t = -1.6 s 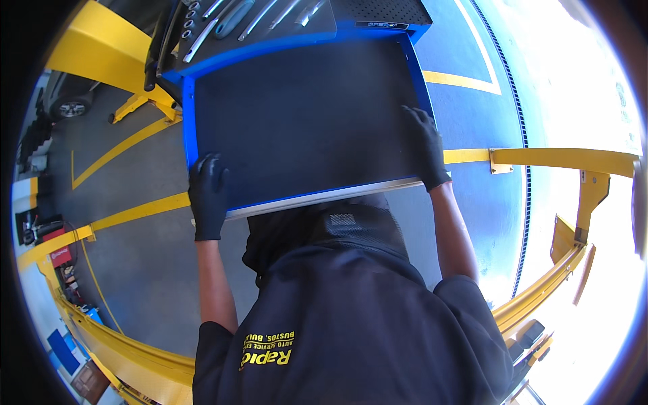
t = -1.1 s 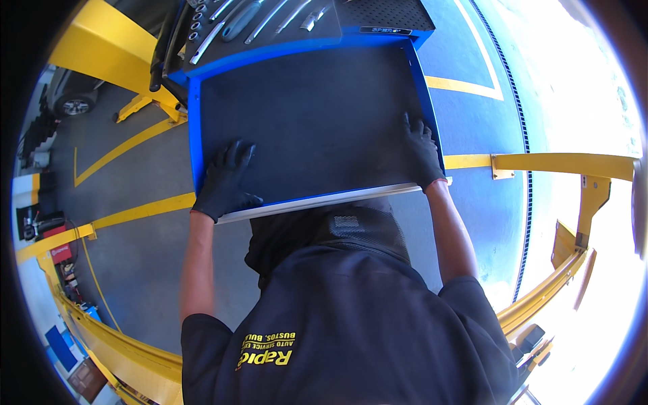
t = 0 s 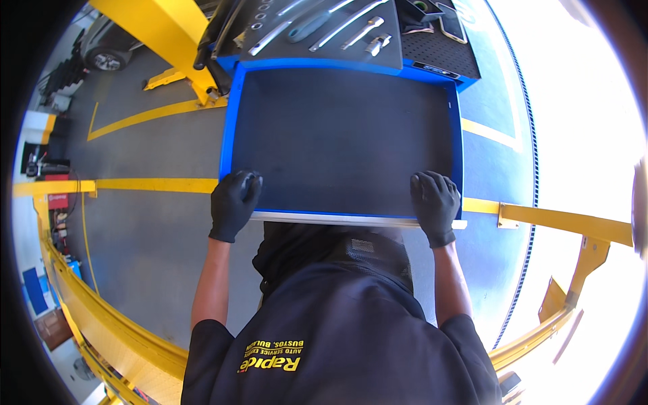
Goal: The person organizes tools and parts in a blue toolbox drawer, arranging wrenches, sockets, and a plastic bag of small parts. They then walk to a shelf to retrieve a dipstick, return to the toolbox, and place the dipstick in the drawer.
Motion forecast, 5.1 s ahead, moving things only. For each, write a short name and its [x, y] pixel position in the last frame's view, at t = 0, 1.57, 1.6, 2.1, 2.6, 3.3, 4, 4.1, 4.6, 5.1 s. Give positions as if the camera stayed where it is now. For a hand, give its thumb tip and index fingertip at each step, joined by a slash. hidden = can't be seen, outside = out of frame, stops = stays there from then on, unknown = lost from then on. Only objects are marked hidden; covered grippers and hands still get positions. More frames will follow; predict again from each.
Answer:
left hand: [256, 177]/[255, 169] [262, 80]/[248, 56] [262, 80]/[247, 57] [124, 154]/[123, 147] [119, 150]/[122, 145] [86, 218]/[89, 218] [56, 142]/[57, 139] [54, 138]/[55, 136] [51, 128]/[52, 127] [55, 97]/[56, 96]
right hand: [418, 176]/[421, 177] [416, 103]/[427, 99] [418, 106]/[429, 101] [338, 92]/[352, 86] [263, 97]/[274, 95] [122, 111]/[125, 111] [97, 92]/[97, 94] [83, 92]/[84, 92] [52, 110]/[53, 109] [60, 81]/[61, 79]

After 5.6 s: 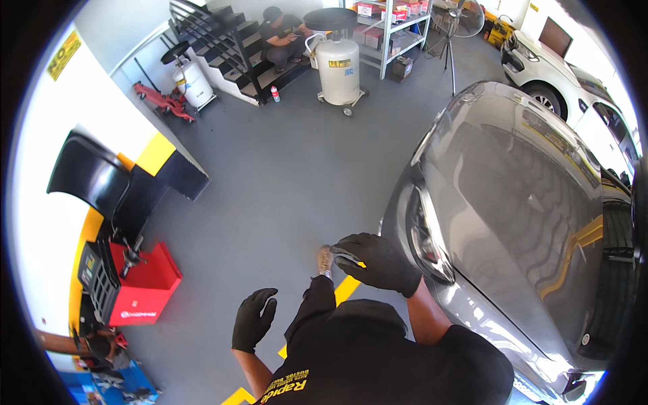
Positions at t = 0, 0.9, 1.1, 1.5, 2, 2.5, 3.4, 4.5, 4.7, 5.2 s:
left hand: [275, 300]/[275, 290] [366, 65]/[369, 63] [372, 54]/[374, 53] [419, 34]/[421, 35] [474, 40]/[477, 40] [485, 24]/[487, 31] [492, 26]/[488, 24] [447, 10]/[444, 10] [443, 8]/[440, 8] [437, 19]/[434, 20]
right hand: [343, 265]/[338, 249] [412, 64]/[413, 62] [426, 51]/[426, 49] [460, 50]/[461, 50] [492, 53]/[492, 54] [499, 34]/[500, 37] [490, 26]/[488, 26] [410, 4]/[406, 3] [416, 2]/[414, 3] [440, 23]/[437, 22]

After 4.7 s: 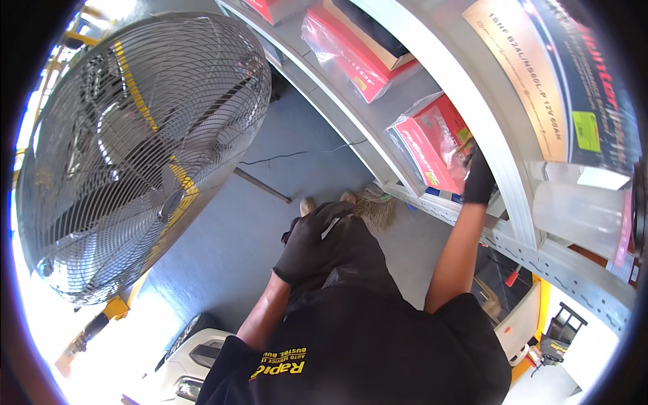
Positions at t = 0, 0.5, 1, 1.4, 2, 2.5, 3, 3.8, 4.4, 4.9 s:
air blow gun with orange handle and long metal nozzle: hidden [358, 203] [332, 141] [335, 135] [337, 135] [338, 136] [338, 136] [336, 141] [307, 194] [287, 258]
left hand: [343, 222]/[349, 204] [340, 188]/[348, 179] [321, 131]/[329, 132] [325, 126]/[330, 125] [327, 127]/[333, 124] [327, 132]/[330, 124] [332, 135]/[332, 125] [323, 132]/[329, 131] [305, 203]/[302, 201] [245, 293]/[249, 284]
right hand: [470, 145]/[471, 142] [358, 217]/[366, 208] [381, 110]/[394, 103] [386, 108]/[396, 104] [382, 110]/[390, 103] [454, 82]/[466, 90] [467, 83]/[477, 91] [374, 101]/[382, 99] [318, 195]/[319, 190] [296, 262]/[290, 254]

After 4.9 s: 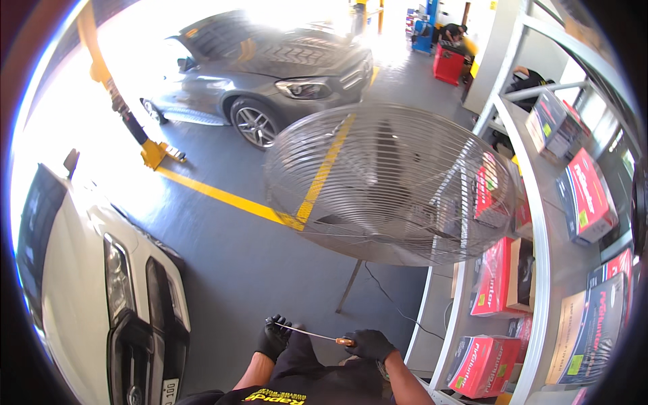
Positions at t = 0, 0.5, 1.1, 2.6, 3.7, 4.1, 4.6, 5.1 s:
air blow gun with orange handle and long metal nozzle: [334, 339] [231, 259] [257, 163] [406, 66] [436, 44] [412, 28] [392, 20] [364, 12]
left hand: [267, 316]/[277, 317] [178, 268]/[183, 265] [229, 211]/[236, 211] [362, 76]/[364, 78] [407, 42]/[410, 42] [392, 38]/[393, 38] [370, 27]/[370, 27] [348, 18]/[348, 17]
right hand: [346, 348]/[345, 340] [234, 268]/[238, 256] [250, 170]/[257, 169] [402, 66]/[406, 69] [431, 44]/[431, 45] [409, 29]/[407, 30] [391, 20]/[389, 21] [363, 12]/[362, 14]

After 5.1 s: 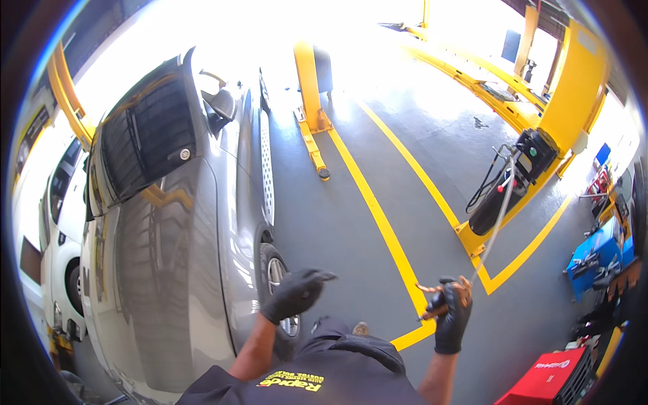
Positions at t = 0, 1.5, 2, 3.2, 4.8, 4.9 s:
air blow gun with orange handle and long metal nozzle: [466, 286] [358, 15] outside [341, 23] [339, 65] [345, 61]
blue air hose with black stopper: hidden outside outside [324, 26] [318, 32] [320, 32]
left hand: [322, 285]/[332, 277] outside outside [340, 40]/[334, 36] outside outside
right hand: [451, 290]/[446, 286] [349, 18]/[349, 12] outside [341, 25]/[335, 24] [335, 63]/[333, 63] [340, 59]/[338, 60]

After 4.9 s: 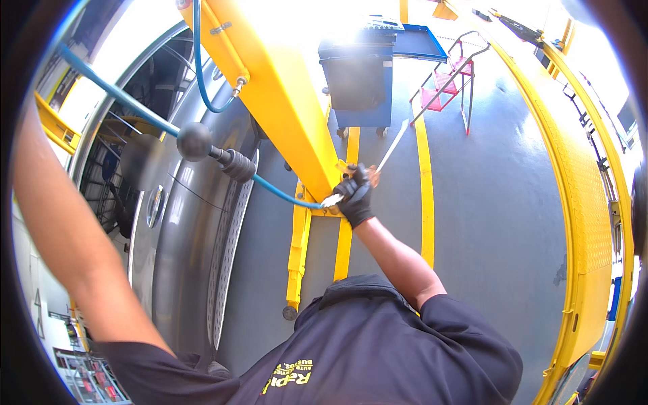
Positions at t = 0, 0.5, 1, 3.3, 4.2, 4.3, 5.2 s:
air blow gun with orange handle and long metal nozzle: [371, 177] outside [41, 131] [295, 252] hidden hidden [327, 308]
blue air hose with black stopper: [218, 155] [258, 272] [233, 326] [219, 156] [167, 324] [174, 326] [296, 242]
left hand: [87, 52]/[84, 56] [212, 229]/[226, 228] [258, 292]/[269, 288] unknown
right hand: [361, 165]/[351, 168] outside unknown

